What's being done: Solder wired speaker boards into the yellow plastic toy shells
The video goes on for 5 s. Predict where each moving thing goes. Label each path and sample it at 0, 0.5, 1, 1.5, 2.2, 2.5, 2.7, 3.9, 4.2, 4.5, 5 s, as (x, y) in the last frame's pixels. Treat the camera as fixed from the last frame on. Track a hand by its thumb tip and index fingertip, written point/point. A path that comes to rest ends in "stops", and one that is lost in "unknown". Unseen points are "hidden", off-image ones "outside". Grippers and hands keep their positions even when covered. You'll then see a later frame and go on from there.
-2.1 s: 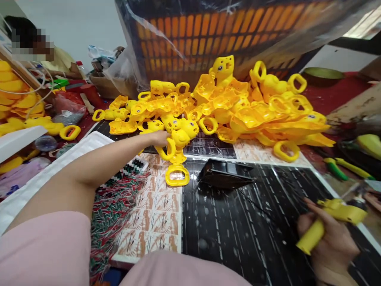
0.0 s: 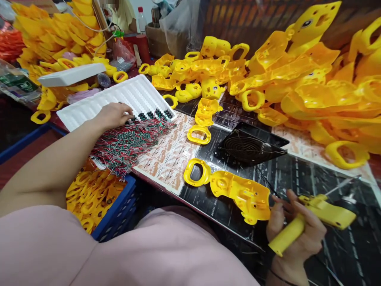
yellow soldering gun: (318, 212) (317, 213) (348, 208) (361, 216) outside (372, 246) (349, 232) (324, 258) (306, 244) (301, 240) (297, 237)
yellow toy shell half: (229, 188) (229, 188) (229, 188) (229, 188) (229, 188) (229, 188) (229, 188) (234, 181) stops
wired speaker board: (130, 119) (129, 90) (240, 163) (273, 218) (296, 219) (298, 218) (299, 221) (244, 186) stops
left hand: (133, 119)/(133, 119) (140, 73)/(122, 73) (242, 161)/(237, 160) (269, 220)/(260, 219) (288, 215)/(282, 210) (324, 231)/(281, 207) (335, 234)/(282, 206) (241, 181)/(236, 182) (243, 181)/(237, 182) stops
right hand: (269, 204)/(290, 204) (271, 202)/(291, 202) (274, 209)/(296, 204) (281, 208)/(306, 206) (300, 224)/(351, 243) (287, 223)/(338, 239) (277, 218)/(313, 229) (309, 262)/(342, 263) (295, 248)/(314, 263) (292, 245)/(308, 260) (289, 245)/(304, 258)

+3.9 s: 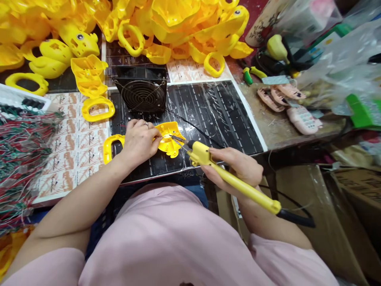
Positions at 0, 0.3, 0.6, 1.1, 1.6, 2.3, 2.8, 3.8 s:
yellow soldering gun: (204, 156) (195, 155) (192, 154) (189, 155) (204, 150) (206, 155) (198, 156) (222, 142)
right hand: (202, 165)/(207, 153) (193, 163)/(201, 164) (191, 163)/(198, 165) (189, 164)/(196, 167) (203, 159)/(213, 144) (206, 162)/(222, 145) (195, 165)/(204, 169) (204, 169)/(222, 137)

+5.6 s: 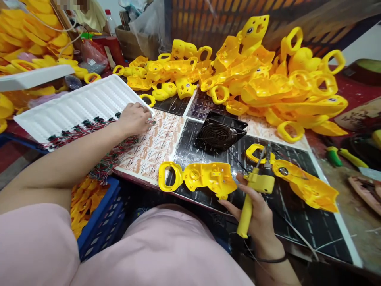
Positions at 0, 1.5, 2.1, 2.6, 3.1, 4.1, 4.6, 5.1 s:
yellow soldering gun: (257, 184) (266, 168) (268, 174) (270, 179) (274, 181) (303, 217) (256, 203) (261, 205)
wired speaker board: (150, 119) (209, 162) (210, 163) (218, 167) (224, 174) (215, 165) stops
left hand: (153, 125)/(152, 123) (215, 162)/(207, 159) (214, 162)/(216, 155) (216, 160)/(220, 154) (237, 179)/(225, 175) (216, 164)/(212, 165) stops
right hand: (221, 198)/(237, 185) (232, 179)/(245, 174) (233, 180)/(246, 178) (231, 181)/(243, 179) (232, 182)/(250, 182) (290, 230)/(319, 211) (250, 211)/(264, 217) (252, 211)/(266, 219)

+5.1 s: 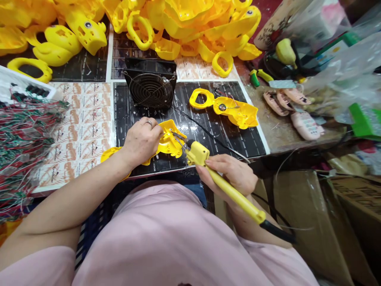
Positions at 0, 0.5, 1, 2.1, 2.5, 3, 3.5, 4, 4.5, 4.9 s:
yellow soldering gun: (199, 156) (202, 154) (208, 150) (190, 155) (203, 153) (188, 141) (266, 143) (278, 123) (267, 123) (251, 122)
yellow toy shell half: (151, 146) (152, 147) (152, 146) (151, 145) (151, 146) (148, 145) (212, 133) (228, 118) stops
yellow toy shell half: (50, 52) (50, 52) (50, 52) (50, 52) (50, 52) (50, 52) (50, 52) (39, 52) (49, 67) (66, 93)
wired speaker board: (164, 133) (164, 133) (163, 134) (162, 137) (162, 136) (157, 135) (207, 132) (224, 117) stops
left hand: (161, 132)/(159, 135) (161, 132)/(159, 134) (162, 132)/(158, 135) (156, 136)/(157, 139) (155, 137)/(157, 139) (157, 134)/(157, 137) (131, 121)/(133, 115) (65, 64)/(44, 65) unknown
right hand: (195, 165)/(204, 168) (197, 164)/(207, 167) (207, 160)/(222, 143) (189, 166)/(198, 168) (203, 165)/(212, 159) (172, 160)/(175, 150) (225, 152)/(235, 150) (241, 130)/(252, 125) (235, 127)/(242, 129) (204, 145)/(225, 134)

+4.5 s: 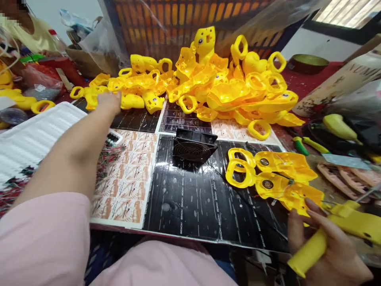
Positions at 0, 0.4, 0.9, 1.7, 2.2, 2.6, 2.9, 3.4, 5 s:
yellow soldering gun: (348, 222) (319, 215) (234, 207) (251, 208) (250, 206) (217, 186) (220, 199) (195, 226) (243, 194)
yellow toy shell half: (133, 129) (145, 159) (178, 204) stops
wired speaker board: hidden hidden (103, 156) (19, 147) outside (172, 187) (180, 193) (175, 203) (187, 202)
right hand: (291, 208)/(303, 213) (247, 217)/(277, 216) (204, 226)/(214, 213) (216, 219)/(227, 211) (216, 215)/(225, 208) (186, 212)/(195, 204) (185, 227)/(193, 223) (178, 253)/(170, 258) (211, 208)/(223, 204)

